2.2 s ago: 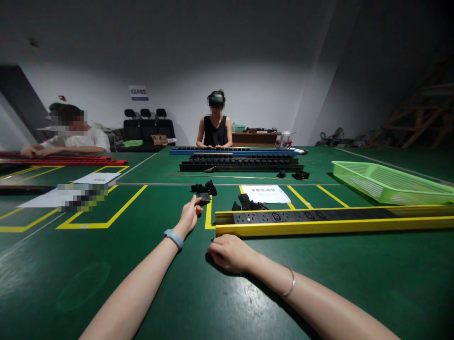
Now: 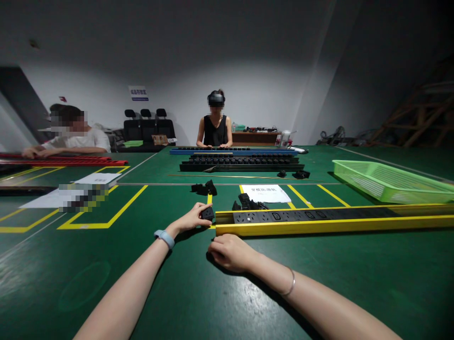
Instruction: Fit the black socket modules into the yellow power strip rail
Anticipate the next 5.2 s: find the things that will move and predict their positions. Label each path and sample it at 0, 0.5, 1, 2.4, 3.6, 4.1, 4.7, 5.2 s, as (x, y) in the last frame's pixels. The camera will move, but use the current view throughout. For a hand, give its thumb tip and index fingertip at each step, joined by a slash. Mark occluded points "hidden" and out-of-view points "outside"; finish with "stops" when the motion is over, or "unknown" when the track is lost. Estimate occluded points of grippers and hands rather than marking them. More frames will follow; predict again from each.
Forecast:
black socket module: (208, 214) (206, 217) (207, 219) (210, 220) (214, 220) (217, 219) stops

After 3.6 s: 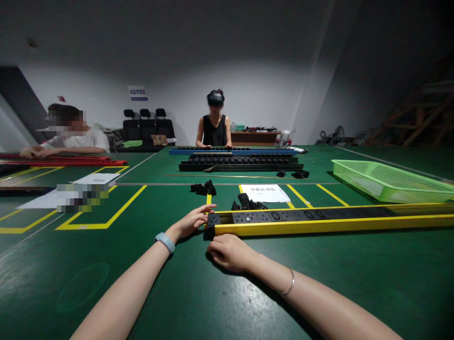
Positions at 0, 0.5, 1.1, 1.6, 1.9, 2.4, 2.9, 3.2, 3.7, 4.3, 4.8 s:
black socket module: (214, 220) (217, 219) (219, 219) (220, 219) (219, 219) (220, 218) (223, 218) (225, 218) (226, 218) (226, 218) hidden
left hand: (207, 221)/(217, 207) (211, 219)/(217, 206) (213, 219)/(217, 207) (214, 220)/(218, 211) (213, 220)/(216, 209) (213, 219)/(216, 210) (214, 219)/(215, 211) (214, 219)/(216, 211) (215, 221)/(219, 209) (215, 219)/(218, 210) (217, 220)/(220, 215)
right hand: (213, 256)/(211, 255) (213, 256)/(211, 255) (213, 256)/(211, 254) (213, 256)/(211, 255) (213, 255)/(211, 255) (213, 256)/(211, 255) (213, 256)/(211, 255) (213, 256)/(211, 255) (213, 256)/(211, 255) (213, 253)/(211, 253) (216, 234)/(210, 223)

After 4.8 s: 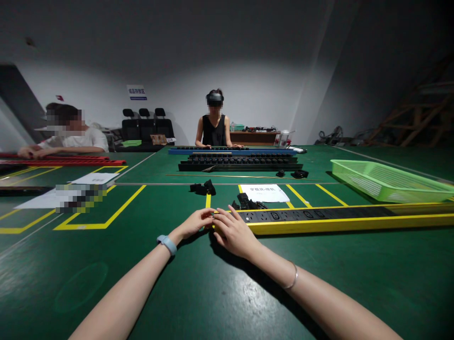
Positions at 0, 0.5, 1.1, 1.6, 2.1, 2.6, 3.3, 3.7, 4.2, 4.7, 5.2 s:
black socket module: hidden hidden hidden hidden (221, 217) (220, 217) (228, 217) (233, 218) stops
right hand: (216, 234)/(210, 223) (223, 232)/(215, 223) (216, 230)/(219, 224) (213, 230)/(219, 223) (213, 230)/(219, 225) (213, 230)/(220, 225) (220, 227)/(224, 226) (242, 200)/(244, 207) (246, 201)/(250, 204) (243, 201)/(248, 209) (243, 203)/(249, 212)

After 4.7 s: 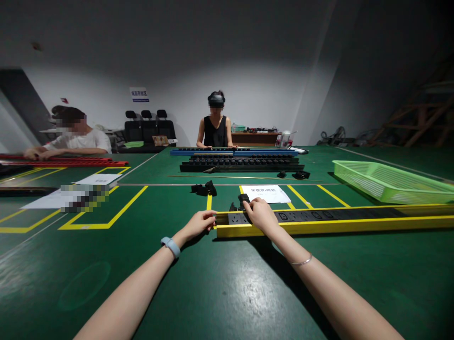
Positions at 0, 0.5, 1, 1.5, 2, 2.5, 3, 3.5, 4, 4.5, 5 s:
black socket module: hidden (250, 205) (244, 196) (219, 213) (211, 207) (208, 205) (206, 208) (206, 212) (208, 220) stops
left hand: (217, 219)/(221, 217) (217, 219)/(221, 216) (213, 211)/(216, 203) (223, 224)/(214, 198) (217, 213)/(209, 199) (214, 211)/(207, 200) (214, 212)/(205, 203) (208, 209)/(204, 208) (210, 214)/(208, 214) (213, 216)/(210, 216) (213, 215)/(211, 216)
right hand: (244, 201)/(249, 210) (244, 204)/(250, 213) (245, 197)/(241, 196) (227, 211)/(219, 210) (220, 238)/(215, 230) (211, 255)/(207, 255) stops

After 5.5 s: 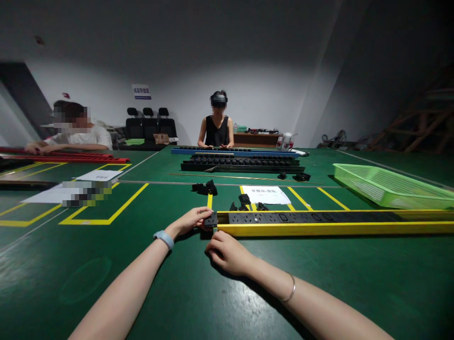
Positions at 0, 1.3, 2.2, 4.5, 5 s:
black socket module: (210, 221) (214, 219) (222, 218) stops
left hand: (213, 213)/(214, 215) (212, 214)/(216, 211) (221, 214)/(218, 222) (221, 236)/(226, 217) (220, 236)/(225, 218)
right hand: (212, 253)/(207, 252) (212, 254)/(207, 253) (212, 253)/(207, 253) (216, 228)/(216, 227) (215, 228)/(217, 227)

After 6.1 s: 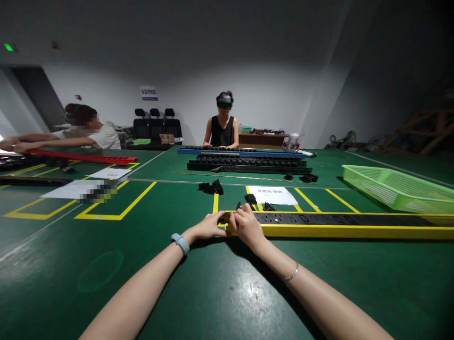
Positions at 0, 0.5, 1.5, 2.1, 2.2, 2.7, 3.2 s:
black socket module: (231, 218) (239, 218) stops
black socket module: (269, 208) (269, 208) (270, 197) (235, 213) (233, 213) (218, 218) (219, 218)
left hand: (229, 236)/(233, 218) (230, 237)/(232, 217) (231, 237)/(231, 216) (233, 206)/(235, 206) (231, 205)/(232, 205) (220, 211)/(219, 212) (219, 214)/(222, 213)
right hand: (231, 214)/(233, 224) (241, 205)/(240, 219) (264, 197)/(270, 194) (237, 203)/(227, 209) (239, 203)/(227, 209) (216, 240)/(209, 254) (216, 242)/(211, 253)

